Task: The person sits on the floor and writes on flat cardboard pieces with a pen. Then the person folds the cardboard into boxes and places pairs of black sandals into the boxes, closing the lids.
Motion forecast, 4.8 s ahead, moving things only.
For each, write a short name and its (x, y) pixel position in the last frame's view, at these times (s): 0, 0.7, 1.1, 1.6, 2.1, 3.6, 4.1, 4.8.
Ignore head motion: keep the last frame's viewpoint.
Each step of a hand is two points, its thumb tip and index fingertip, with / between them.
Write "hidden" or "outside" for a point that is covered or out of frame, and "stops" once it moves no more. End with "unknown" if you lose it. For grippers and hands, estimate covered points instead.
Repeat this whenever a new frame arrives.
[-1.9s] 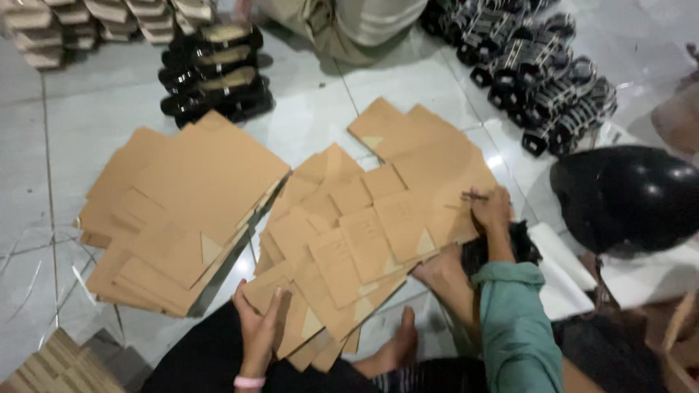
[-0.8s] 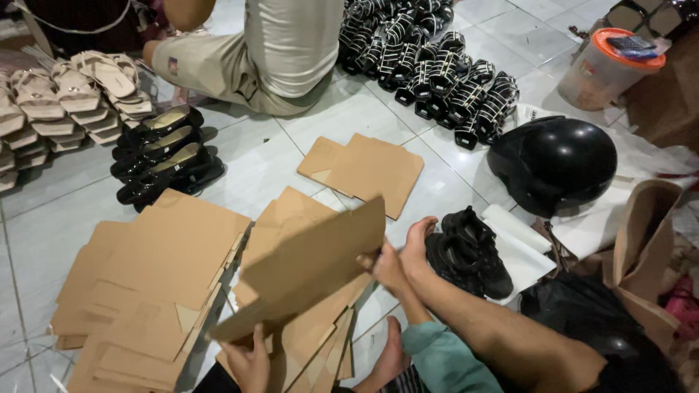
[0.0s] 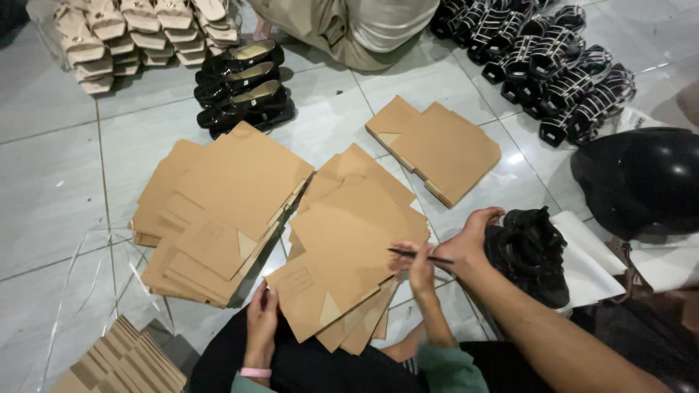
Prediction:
black pen: (421, 257) (419, 240) (422, 233) (458, 237) (422, 232) (428, 247) (410, 267) (405, 257)
bunch of flat brown cardboard box blanks: (347, 249) (353, 247) (358, 234) (360, 213) (358, 213) (357, 222) (354, 221) (347, 209)
left hand: (276, 289)/(267, 278) (290, 280)/(269, 262) (337, 295)/(295, 249) (355, 282)/(333, 239) (337, 278)/(338, 242) (349, 276)/(352, 244) (350, 277)/(351, 244) (323, 247)/(332, 226)
right hand: (426, 242)/(395, 244) (403, 233)/(405, 234) (421, 216)/(428, 221) (427, 228)/(416, 209) (416, 228)/(423, 216) (417, 230)/(414, 225) (402, 255)/(410, 225) (399, 252)/(417, 234)

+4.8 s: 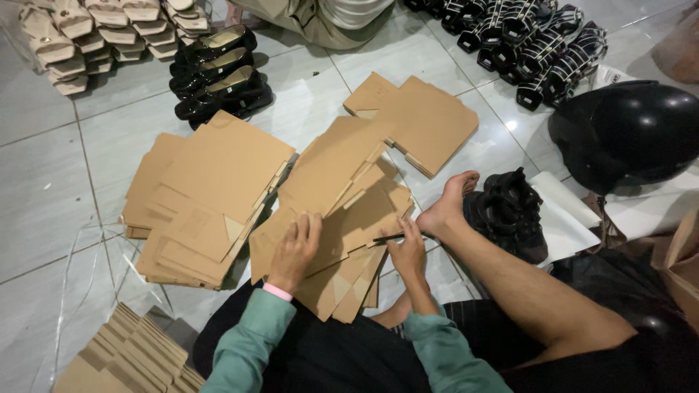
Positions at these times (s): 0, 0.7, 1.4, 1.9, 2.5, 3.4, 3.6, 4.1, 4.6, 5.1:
black pen: (390, 238) (396, 238) (393, 246) (393, 245) (419, 252) (403, 254) (403, 249) (399, 271) (401, 267) (404, 262)
bunch of flat brown cardboard box blanks: (328, 196) (332, 202) (336, 212) (331, 214) (335, 218) (328, 218) (331, 221) (329, 219) (334, 240) (340, 239)
left hand: (307, 236)/(313, 214) (325, 253)/(337, 231) (328, 265)/(348, 241) (334, 271)/(352, 245) (339, 284)/(342, 257) (314, 266)/(326, 240) (341, 274)/(343, 251) (334, 275)/(342, 248) (348, 314)/(357, 288) (300, 263)/(279, 247)
right hand: (384, 234)/(400, 215) (380, 228)/(383, 205) (394, 247)/(398, 230) (396, 246)/(397, 232) (407, 252)/(401, 251) (400, 252)/(408, 231) (389, 252)/(398, 232) (393, 265)/(386, 257) (457, 238)/(453, 229) (377, 258)/(381, 255)

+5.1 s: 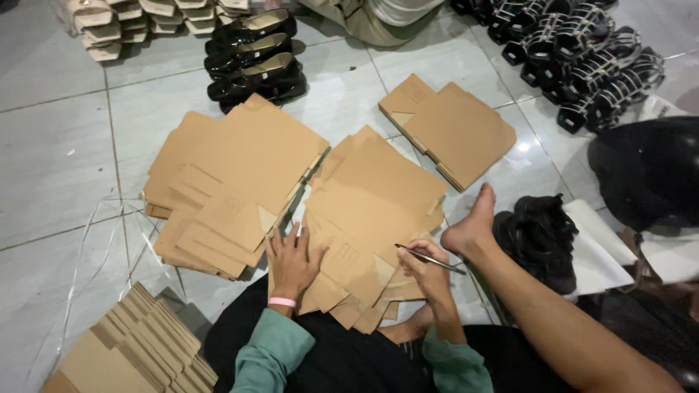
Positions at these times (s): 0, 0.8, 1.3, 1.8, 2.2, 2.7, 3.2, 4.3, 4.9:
black pen: (429, 259) (384, 268) stops
bunch of flat brown cardboard box blanks: (366, 227) (376, 236) (376, 241) stops
left hand: (323, 247)/(304, 228) (325, 242)/(310, 228) (337, 299)/(317, 238) (325, 288)/(320, 246) stops
right hand: (402, 251)/(406, 249) (358, 260)/(358, 257) (351, 261)/(358, 265) (351, 266)/(358, 270) (351, 267)/(358, 271) (352, 268)/(359, 273) (354, 273)/(365, 276) stops

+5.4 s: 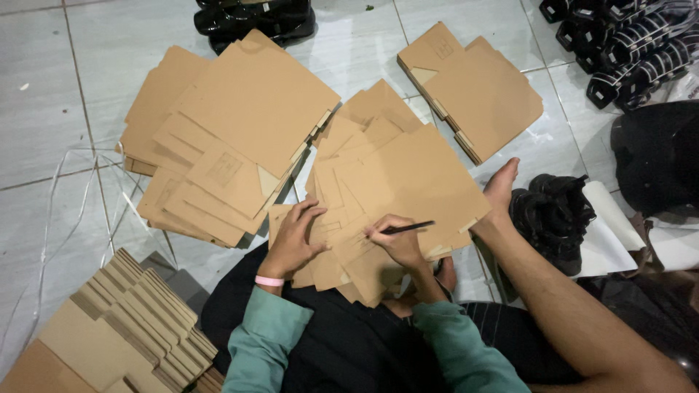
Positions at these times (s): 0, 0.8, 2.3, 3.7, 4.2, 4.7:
black pen: (404, 228) (375, 230) (373, 229) (375, 232) (375, 232) (380, 228)
bunch of flat brown cardboard box blanks: (389, 211) (405, 211) stops
left hand: (330, 248)/(324, 212) (315, 256)/(318, 222) (315, 245)/(314, 230) (318, 248)/(315, 232) (313, 246)/(315, 231) (316, 246)/(317, 223)
right hand: (368, 231)/(377, 237) (342, 227)/(350, 233) (342, 231)/(350, 235) (345, 239)/(355, 242) (347, 240)/(357, 242) (353, 233)/(361, 235)

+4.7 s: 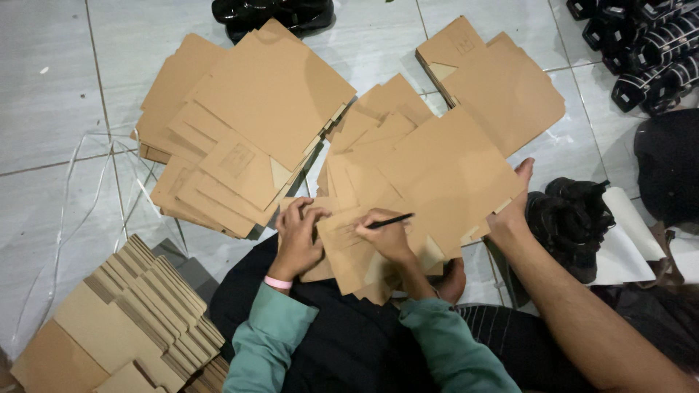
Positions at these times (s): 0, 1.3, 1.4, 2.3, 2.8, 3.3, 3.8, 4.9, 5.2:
bunch of flat brown cardboard box blanks: (415, 203) (430, 207) (430, 208) (433, 208) (433, 210) (434, 210) (432, 210) (439, 206) (439, 202)
left hand: (322, 237)/(324, 215) (332, 232)/(330, 216) (332, 232)/(330, 217) (331, 231)/(329, 217) (331, 230)/(328, 218) (330, 227)/(329, 216) (329, 228)/(327, 217) (313, 221)/(290, 206) (333, 237)/(319, 225)
right hand: (360, 226)/(368, 228) (346, 219)/(353, 227) (345, 219)/(353, 227) (348, 223)/(355, 228) (347, 229)/(355, 232) (349, 227)/(358, 230) (349, 228)/(357, 231) (344, 226)/(351, 233) (347, 222)/(354, 229)

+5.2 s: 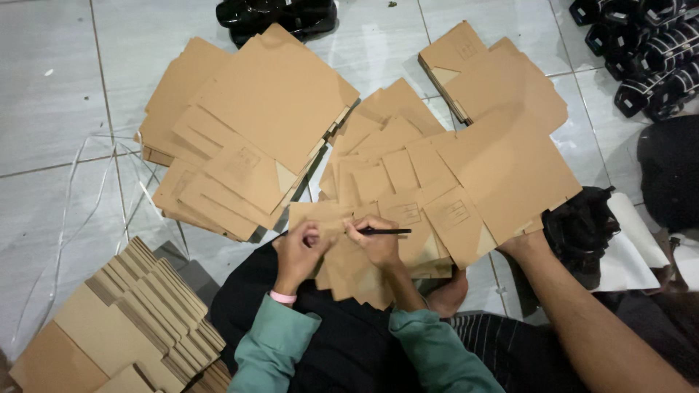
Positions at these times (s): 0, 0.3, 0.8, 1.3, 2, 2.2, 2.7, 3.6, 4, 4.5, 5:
black pen: (382, 231) (384, 236) (385, 236) (384, 235) (387, 239) (385, 239) (387, 236) (386, 236) (384, 236) (399, 248) (396, 239)
left hand: (335, 241)/(320, 229) (336, 237)/(324, 226) (335, 237)/(323, 226) (335, 237)/(324, 226) (334, 236)/(323, 227) (334, 237)/(322, 228) (333, 236)/(322, 227) (326, 238)/(324, 225) (323, 242)/(323, 224) (340, 232)/(319, 204) (369, 250)/(332, 206)
right hand: (348, 226)/(355, 233) (351, 227)/(360, 233) (352, 229)/(360, 235) (353, 227)/(361, 233) (352, 235)/(361, 241) (351, 235)/(361, 241) (354, 236)/(364, 240) (355, 237)/(365, 241) (357, 233)/(368, 239) (365, 233)/(369, 230) (363, 224)/(367, 226)

